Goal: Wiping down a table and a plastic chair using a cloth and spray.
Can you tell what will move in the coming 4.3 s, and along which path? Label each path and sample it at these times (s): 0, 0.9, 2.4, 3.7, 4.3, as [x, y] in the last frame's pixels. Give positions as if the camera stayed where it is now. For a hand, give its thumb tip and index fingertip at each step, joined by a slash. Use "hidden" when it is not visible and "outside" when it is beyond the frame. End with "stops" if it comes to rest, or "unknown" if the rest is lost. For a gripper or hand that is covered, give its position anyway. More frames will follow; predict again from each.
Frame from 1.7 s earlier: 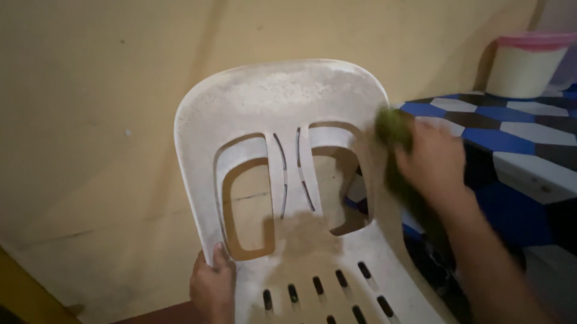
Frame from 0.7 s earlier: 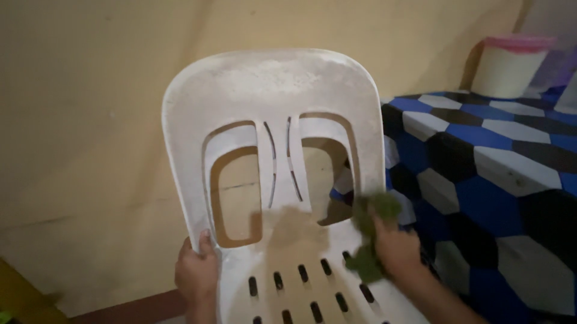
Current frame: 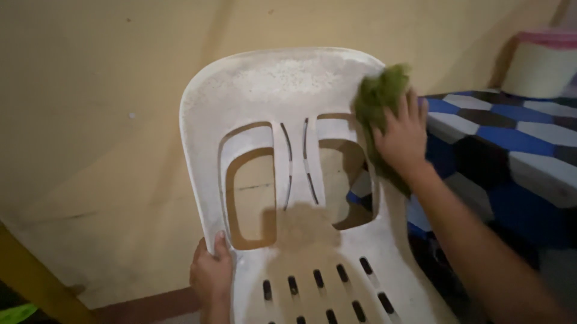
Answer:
green cloth: [379, 108] [314, 244] [262, 184] [195, 83] [353, 72]
right hand: [370, 124]/[382, 102] [309, 288]/[312, 274] [278, 202]/[262, 183] [216, 109]/[178, 79] [357, 40]/[366, 24]

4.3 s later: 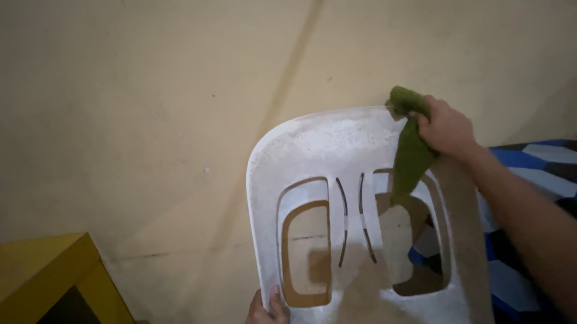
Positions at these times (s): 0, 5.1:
green cloth: [410, 140] [375, 135]
right hand: [412, 114]/[419, 101] [354, 142]/[361, 120]

